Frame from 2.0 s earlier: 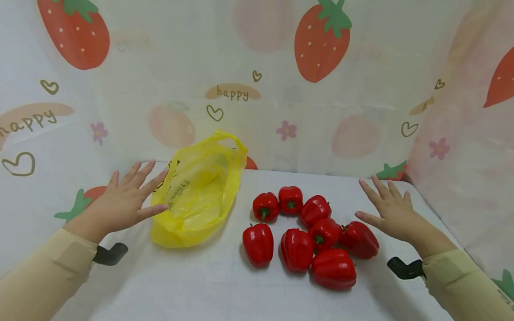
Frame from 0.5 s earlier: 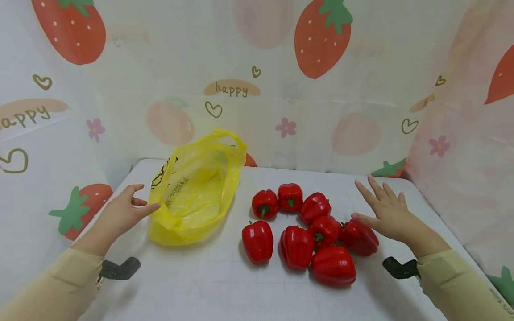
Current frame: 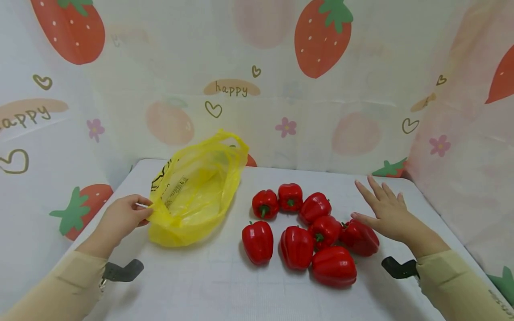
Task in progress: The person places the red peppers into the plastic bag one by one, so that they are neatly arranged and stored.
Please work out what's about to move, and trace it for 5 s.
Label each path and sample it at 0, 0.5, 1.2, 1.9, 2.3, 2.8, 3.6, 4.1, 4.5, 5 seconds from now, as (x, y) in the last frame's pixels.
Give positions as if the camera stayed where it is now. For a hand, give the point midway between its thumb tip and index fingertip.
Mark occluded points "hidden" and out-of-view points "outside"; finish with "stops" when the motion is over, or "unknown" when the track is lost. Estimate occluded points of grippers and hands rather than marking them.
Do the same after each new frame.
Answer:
red bell pepper: (361, 237) (361, 237) (361, 237) (361, 237) (361, 237) (360, 242) (361, 245) (359, 240) (359, 242) (363, 226)
right hand: (344, 196) (344, 196) (343, 196) (348, 210) (345, 224) (350, 233) (352, 238) (352, 233) (352, 236) (355, 223)

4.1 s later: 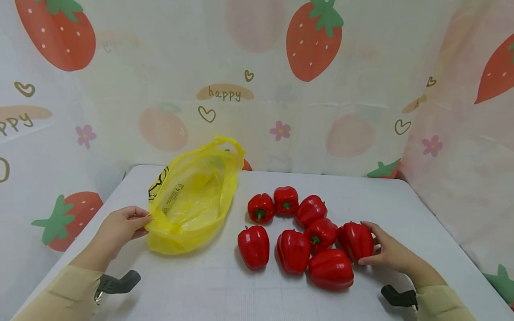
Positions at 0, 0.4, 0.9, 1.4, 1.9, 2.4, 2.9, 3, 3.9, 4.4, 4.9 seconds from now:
red bell pepper: (355, 242) (355, 243) (359, 228) (331, 198) (281, 177) (239, 170) (212, 171) (210, 171) (209, 192) stops
right hand: (348, 235) (348, 238) (351, 225) (324, 197) (279, 178) (240, 170) (214, 171) (213, 171) (210, 188) (213, 187) (214, 181)

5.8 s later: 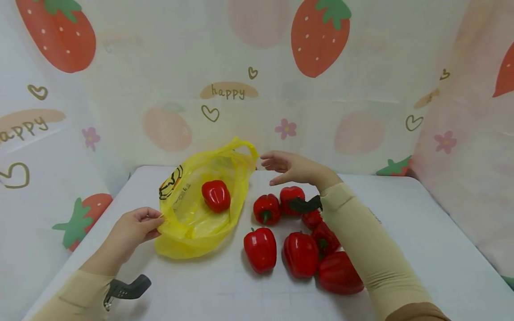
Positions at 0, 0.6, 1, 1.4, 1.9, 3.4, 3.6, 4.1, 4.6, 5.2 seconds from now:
red bell pepper: (339, 273) (339, 273) (339, 273) (339, 273) (339, 273) (356, 285) (356, 285) (356, 290) (354, 289) (346, 287)
right hand: (261, 170) (311, 191) (330, 208) (337, 222) (336, 237) (338, 262) (336, 260) (339, 263) (337, 263) (331, 260)

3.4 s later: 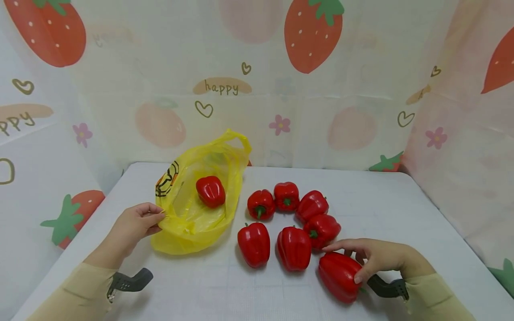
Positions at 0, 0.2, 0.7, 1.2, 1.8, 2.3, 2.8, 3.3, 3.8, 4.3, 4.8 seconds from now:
red bell pepper: (341, 276) (341, 276) (341, 281) (339, 280) (331, 276) (331, 276) (333, 267) (335, 242) (326, 225) (310, 210) (278, 191)
right hand: (329, 256) (328, 254) (331, 256) (329, 257) (323, 254) (324, 256) (328, 247) (332, 228) (323, 213) (307, 197) (275, 182)

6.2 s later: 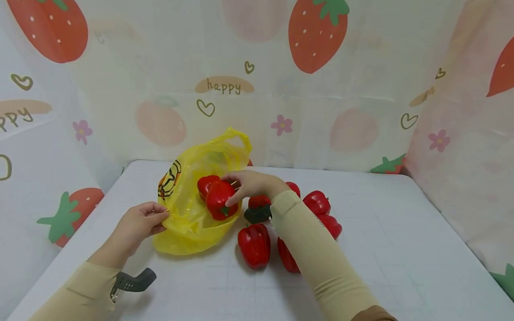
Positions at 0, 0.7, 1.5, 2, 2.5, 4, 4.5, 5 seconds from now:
red bell pepper: (222, 200) (215, 197) (210, 205) stops
red bell pepper: (287, 256) (287, 256) (287, 256) (287, 256) (287, 256) (287, 256) (296, 251) (294, 254)
right hand: (222, 191) (216, 189) (215, 198) (217, 196) (237, 176) (291, 230) (294, 241) (293, 245)

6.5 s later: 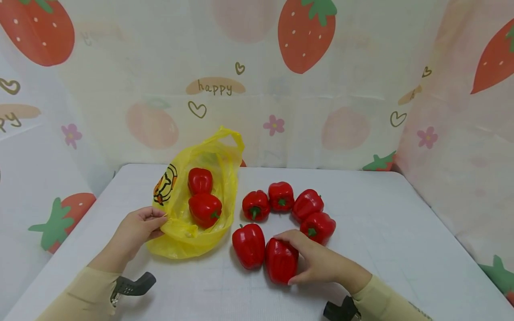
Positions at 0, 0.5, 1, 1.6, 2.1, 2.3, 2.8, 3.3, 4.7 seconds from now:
red bell pepper: (282, 260) (281, 259) (280, 253) (281, 250) (280, 220) (273, 207) (251, 187) (234, 177) (208, 190)
right hand: (276, 253) (275, 252) (277, 247) (278, 245) (280, 218) (273, 207) (251, 185) (235, 176) (211, 187)

